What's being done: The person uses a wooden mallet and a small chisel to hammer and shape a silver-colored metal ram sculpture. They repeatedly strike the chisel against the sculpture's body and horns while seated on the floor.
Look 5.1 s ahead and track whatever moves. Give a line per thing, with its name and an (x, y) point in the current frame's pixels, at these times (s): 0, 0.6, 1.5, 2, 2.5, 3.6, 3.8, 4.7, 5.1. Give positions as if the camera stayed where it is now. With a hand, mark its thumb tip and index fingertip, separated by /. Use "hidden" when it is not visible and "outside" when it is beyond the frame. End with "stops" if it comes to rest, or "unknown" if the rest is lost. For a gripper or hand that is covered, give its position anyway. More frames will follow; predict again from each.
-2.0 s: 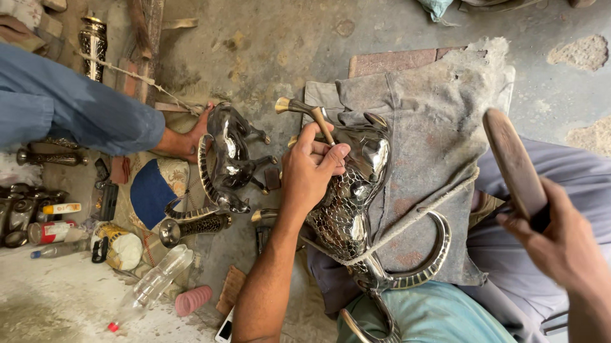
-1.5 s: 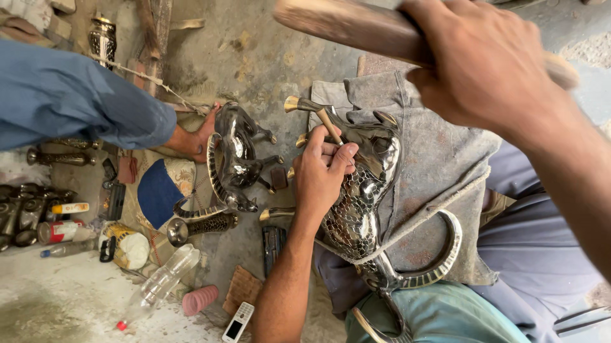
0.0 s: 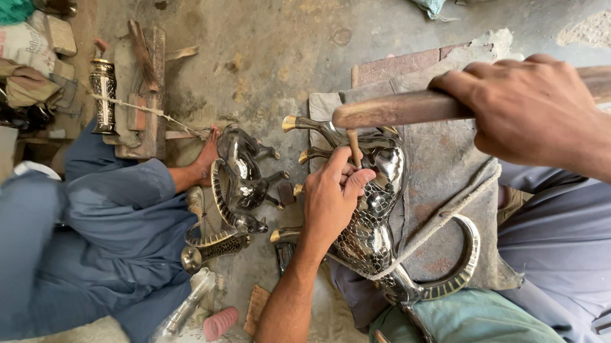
wooden mallet: (468, 103) (475, 141) (479, 208) (495, 240) (537, 221) (491, 157) (514, 183) (486, 217) (533, 165)
small chisel with wooden handle: (357, 155) (375, 164) (389, 188) (359, 197) (421, 181) (401, 166) (417, 179) (405, 171) (415, 173)
left hand: (376, 168)/(358, 162) (384, 183)/(373, 159) (380, 203)/(395, 178) (362, 203)/(366, 203) (416, 198)/(432, 165) (405, 186)/(397, 160) (409, 194)/(419, 170) (406, 196)/(407, 162) (404, 186)/(419, 163)
right hand: (489, 116)/(457, 81) (514, 164)/(504, 110) (509, 252)/(521, 198) (502, 265)/(525, 224) (515, 259)/(537, 245) (520, 189)/(531, 162) (514, 223)/(532, 197) (490, 233)/(496, 198) (518, 211)/(541, 179)

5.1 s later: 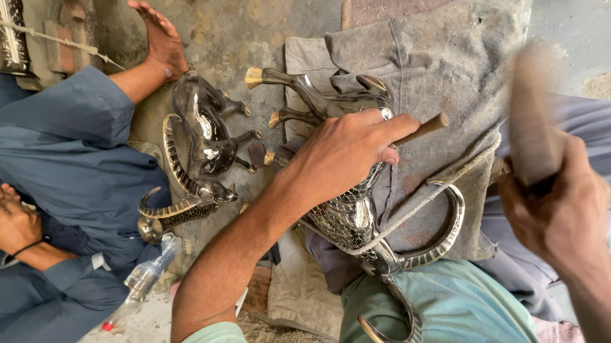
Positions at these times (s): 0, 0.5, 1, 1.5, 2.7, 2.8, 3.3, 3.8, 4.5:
wooden mallet: (535, 129) (458, 35) (416, 82) (512, 85) outside outside outside (480, 327) (541, 208)
small chisel with wooden handle: (411, 134) (354, 124) (342, 143) (390, 130) (327, 106) (321, 121) (377, 86) (395, 100) (428, 182)
large engraved metal ram sculpture: (346, 185) (346, 185) (346, 185) (346, 185) (358, 216) (356, 220) (381, 206) (391, 205) (402, 203)
thick off-white rope: (403, 216) (403, 216) (403, 216) (403, 216) (391, 127) (390, 131) (409, 107) (407, 116) (402, 135)
left hand: (396, 150)/(416, 122) (372, 141)/(351, 126) (364, 145)/(345, 146) (387, 159)/(381, 126) (338, 122)/(323, 101) (335, 131)/(317, 115) (383, 107)/(376, 96) (402, 116)/(390, 99) (450, 209)/(441, 174)
right hand: (509, 178)/(540, 145) (501, 76)/(469, 29) (474, 81)/(436, 40) (521, 137)/(519, 95) outside outside outside outside (515, 250)/(540, 232)

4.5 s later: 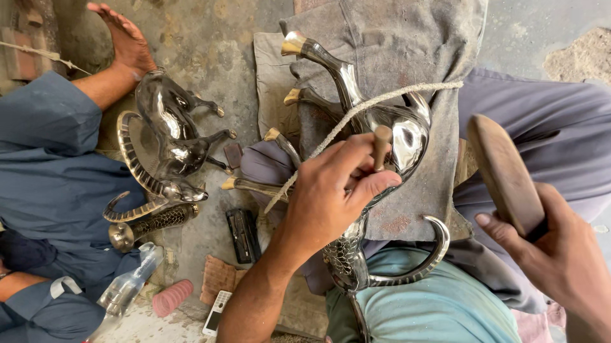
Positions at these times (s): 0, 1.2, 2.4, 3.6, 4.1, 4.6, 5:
wooden mallet: (509, 181) (496, 242) (519, 149) (512, 129) (504, 215) (485, 151) (557, 90)
small chisel with wooden handle: (380, 152) (443, 219) (412, 148) (396, 155) (446, 199) (383, 150) (403, 147)
left hand: (403, 179)/(392, 144) (414, 199)/(427, 201) (398, 174)/(414, 137) (403, 181)/(399, 146) (409, 192)/(430, 189) (395, 174)/(386, 139) (400, 178)/(405, 134)
right hand: (486, 226)/(510, 206) (479, 253)/(519, 228) (531, 180)/(539, 138) (533, 161)/(530, 110) (493, 229)/(521, 208) (513, 182)/(522, 151) (542, 148)/(534, 105)

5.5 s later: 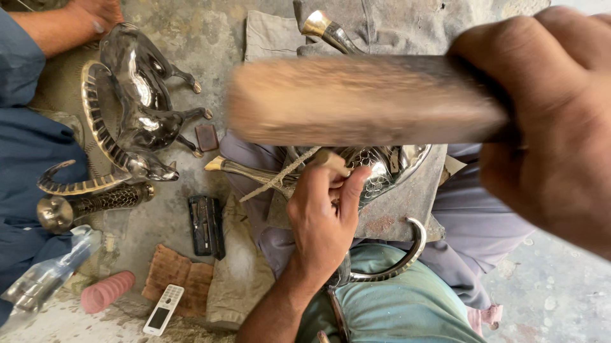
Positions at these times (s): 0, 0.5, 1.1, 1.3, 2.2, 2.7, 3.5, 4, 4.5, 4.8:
wooden mallet: (401, 100) (411, 128) (548, 90) (515, 124) (498, 219) (505, 127) (413, 143) (366, 187) (405, 168) (504, 121)
small chisel with wooden handle: (336, 167) (338, 176) (370, 160) (381, 162) (400, 158) (383, 149) (333, 181) (333, 225) (347, 199) (357, 179)
left hand: (366, 173)/(346, 173) (362, 177)/(340, 167) (387, 179)/(372, 152) (389, 184)/(379, 151) (397, 176)/(409, 154) (390, 179)/(385, 136) (359, 184)/(343, 183) (344, 198)/(345, 205) (354, 194)/(349, 182) (377, 189)/(358, 177)
right hand: (501, 127)/(458, 55) (502, 134)/(444, 61) (520, 165)/(523, 122) (520, 173)/(528, 138) (469, 237)/(492, 227) (507, 180)/(518, 145) (480, 155)/(443, 88) (427, 179)/(384, 118) (517, 171)/(480, 99) (523, 187)/(524, 131)

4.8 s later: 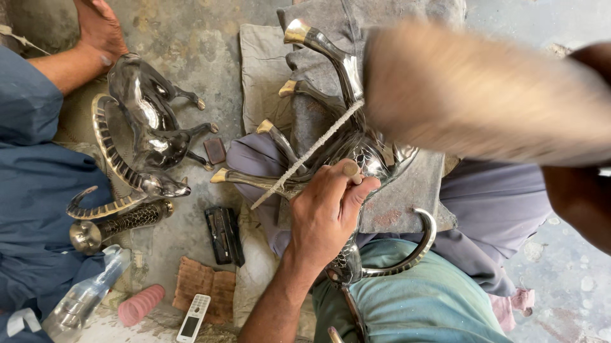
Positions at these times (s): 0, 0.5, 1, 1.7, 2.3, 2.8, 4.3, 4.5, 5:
wooden mallet: (496, 100) (542, 179) (529, 208) (544, 71) (482, 139) (433, 124) (423, 182) (465, 155) (486, 168)
small chisel with wooden handle: (354, 175) (420, 177) (384, 178) (350, 170) (303, 205) (279, 173) hidden (333, 174) (392, 155)
left hand: (375, 183)/(355, 173) (387, 184)/(410, 170) (384, 192)/(386, 179) (369, 183)/(351, 167) (335, 197)/(317, 196) (306, 168)/(286, 162) (334, 173)/(326, 168) (359, 166)/(343, 154) (396, 174)/(399, 134)
right hand: (525, 164)/(518, 108) (513, 207)/(535, 177) (491, 229)/(521, 228) (506, 134)/(507, 110) (514, 157)/(514, 112) (422, 192)/(412, 163) (517, 192)/(513, 112) (547, 187)/(544, 110) (535, 204)/(560, 155)

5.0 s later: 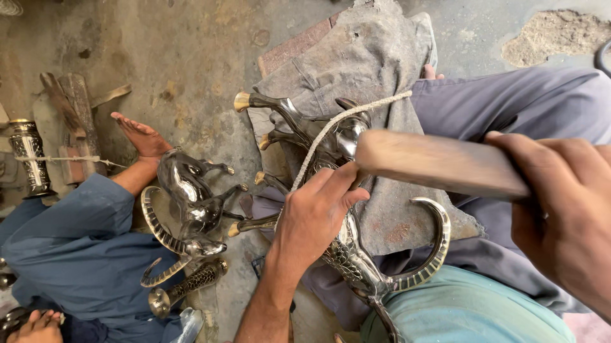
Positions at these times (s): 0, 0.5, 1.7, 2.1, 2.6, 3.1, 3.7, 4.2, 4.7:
wooden mallet: (453, 167) (521, 204) (483, 202) (520, 203) (502, 185) (467, 172) (430, 155) (402, 225) (464, 171)
small chisel with wooden handle: (358, 179) (399, 187) (392, 189) (408, 179) (403, 176) (380, 174) (322, 211) (345, 197) (370, 183)
left hand: (368, 195)/(358, 159) (374, 197)/(394, 178) (367, 195)/(389, 181) (381, 189)/(397, 175) (381, 184)/(396, 172) (374, 192)/(377, 166) (346, 202)/(325, 200) (343, 203)/(329, 194) (375, 198)/(370, 169)
right hand: (522, 189)/(511, 137) (490, 241)/(522, 204) (497, 231)/(519, 193) (515, 244)/(536, 205) (489, 232)/(511, 193) (509, 203)/(514, 153) (487, 168)/(452, 128) (493, 205)/(440, 148) (552, 185)/(506, 137)

